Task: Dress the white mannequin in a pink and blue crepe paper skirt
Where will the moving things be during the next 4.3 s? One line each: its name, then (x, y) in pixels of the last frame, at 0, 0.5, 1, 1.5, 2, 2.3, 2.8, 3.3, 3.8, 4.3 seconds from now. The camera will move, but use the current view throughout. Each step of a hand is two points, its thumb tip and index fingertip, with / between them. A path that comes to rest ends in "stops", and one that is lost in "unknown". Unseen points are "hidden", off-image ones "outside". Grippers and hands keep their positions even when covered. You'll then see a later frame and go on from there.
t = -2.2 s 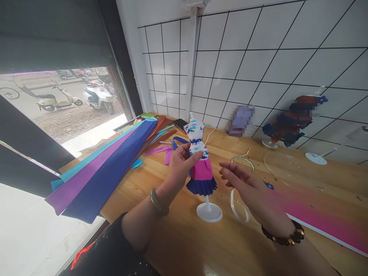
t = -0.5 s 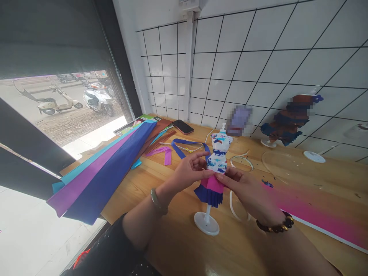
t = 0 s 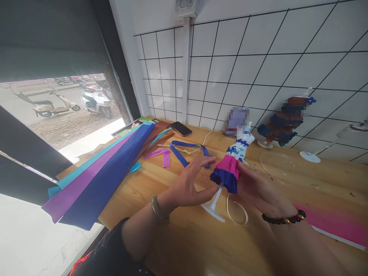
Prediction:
white mannequin in pink and blue paper skirt: (218, 171) (223, 165) (220, 165) (224, 163) (227, 162) (230, 165) (234, 184) (236, 194) (243, 195) (260, 190)
left hand: (216, 188)/(219, 160) (205, 177)/(210, 178) (205, 177)/(208, 175) (207, 177)/(211, 179) (207, 177)/(211, 180) (208, 179)/(215, 183) (214, 190)/(225, 195) (216, 196)/(228, 198) (212, 195)/(236, 200) (210, 186)/(221, 171)

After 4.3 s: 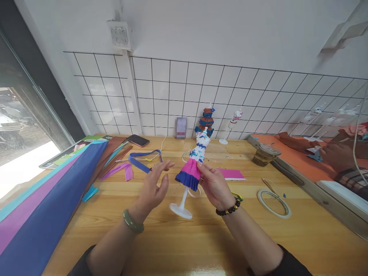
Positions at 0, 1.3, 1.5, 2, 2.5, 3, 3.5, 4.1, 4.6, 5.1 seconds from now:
white mannequin in pink and blue paper skirt: (194, 165) (178, 172) (176, 173) (177, 176) (176, 176) (175, 176) (175, 178) (174, 177) (176, 177) (177, 177)
left hand: (167, 176)/(171, 162) (176, 173)/(174, 164) stops
right hand: (197, 163)/(193, 164) (179, 170)/(178, 166) (178, 172)/(177, 164) (178, 175)/(179, 163) (180, 173)/(180, 162) (180, 173)/(179, 163) (179, 174)/(179, 164) (180, 172)/(180, 163) stops

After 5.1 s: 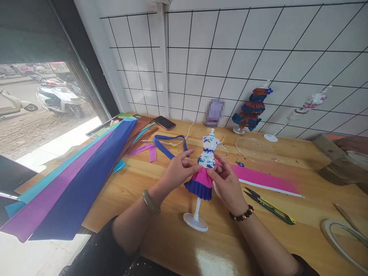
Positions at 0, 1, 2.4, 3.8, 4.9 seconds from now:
white mannequin in pink and blue paper skirt: (204, 171) (198, 163) (189, 151) (201, 159) (203, 160)
left hand: (202, 167)/(194, 151) (197, 159)/(188, 145) (189, 151)/(186, 142) (200, 163)/(195, 149) (202, 164)/(196, 152)
right hand: (209, 170)/(213, 155) (212, 170)/(213, 159) (210, 167)/(210, 160) (209, 165)/(205, 160) (207, 167)/(206, 163)

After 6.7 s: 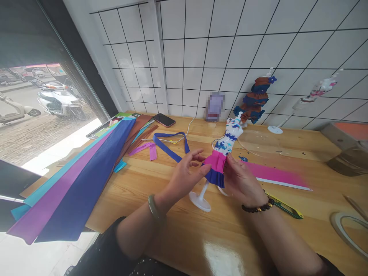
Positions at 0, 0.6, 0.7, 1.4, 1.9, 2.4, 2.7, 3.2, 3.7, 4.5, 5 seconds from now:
white mannequin in pink and blue paper skirt: (220, 156) (211, 161) (211, 161) (210, 162) (215, 159) (228, 150) (226, 152) (223, 157) (224, 156) (226, 150) (221, 154)
left hand: (209, 167)/(203, 150) (209, 168)/(205, 165) (209, 169)/(204, 165) (205, 167)/(205, 169) (204, 165)/(204, 166) (201, 160)/(196, 157) (199, 152)/(195, 148) (205, 161)/(210, 158) (208, 164)/(210, 157) (204, 161)/(203, 154) (209, 168)/(197, 152)
right hand: (227, 154)/(220, 157) (220, 160)/(218, 166) (219, 160)/(218, 166) (218, 161)/(217, 167) (223, 157)/(215, 160) (234, 151)/(227, 151) (233, 154)/(228, 154) (227, 160)/(224, 151) (229, 161)/(225, 154) (230, 154)/(228, 148) (221, 158)/(222, 153)

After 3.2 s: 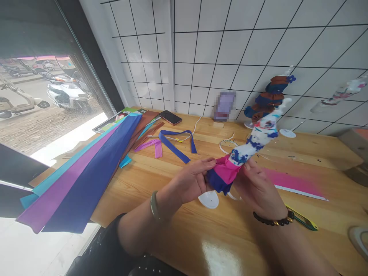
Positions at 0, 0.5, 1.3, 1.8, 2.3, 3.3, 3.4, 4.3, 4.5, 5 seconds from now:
white mannequin in pink and blue paper skirt: (236, 159) (237, 159) (240, 152) (233, 156) (232, 159) (230, 161) (230, 160) (252, 155) (258, 155) (254, 165)
left hand: (216, 162)/(221, 160) (219, 166)/(221, 158) (215, 163)/(212, 155) (220, 171)/(205, 152) (222, 174)/(204, 153) (221, 173)/(200, 154) (222, 174)/(201, 154) (237, 183)/(221, 160) (238, 183)/(231, 167) (235, 189)/(234, 197)
right hand: (241, 163)/(236, 154) (242, 164)/(238, 156) (244, 157)/(241, 150) (234, 160)/(234, 156) (228, 162)/(233, 159) (225, 163)/(230, 161) (225, 163)/(229, 161) (253, 156)/(248, 151) (262, 155)/(259, 148) (260, 161)/(250, 151)

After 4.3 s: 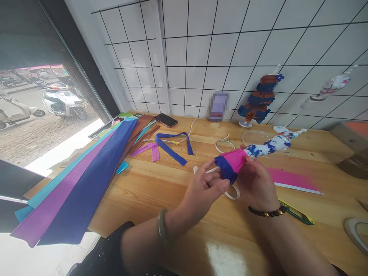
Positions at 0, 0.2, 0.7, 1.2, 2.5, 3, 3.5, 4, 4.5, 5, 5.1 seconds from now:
white mannequin in pink and blue paper skirt: (244, 154) (251, 154) (247, 164) (237, 153) (234, 153) (235, 154) (234, 154) (235, 155) (228, 162) stops
left hand: (231, 183)/(216, 161) (232, 183)/(225, 167) (230, 188)/(230, 196) (230, 188)/(226, 190) (221, 183)/(218, 187) (222, 185)/(218, 189) (222, 184)/(220, 188) (223, 182)/(215, 180) (214, 179)/(221, 175) (213, 176)/(218, 175) (212, 174)/(217, 175)
right hand: (246, 155)/(242, 150) (254, 153)/(251, 147) (253, 160)/(243, 150) (250, 154)/(242, 148) (244, 154)/(239, 146) (240, 156)/(241, 146) (241, 156)/(239, 149) (240, 155)/(242, 148) (233, 158)/(234, 150) stops

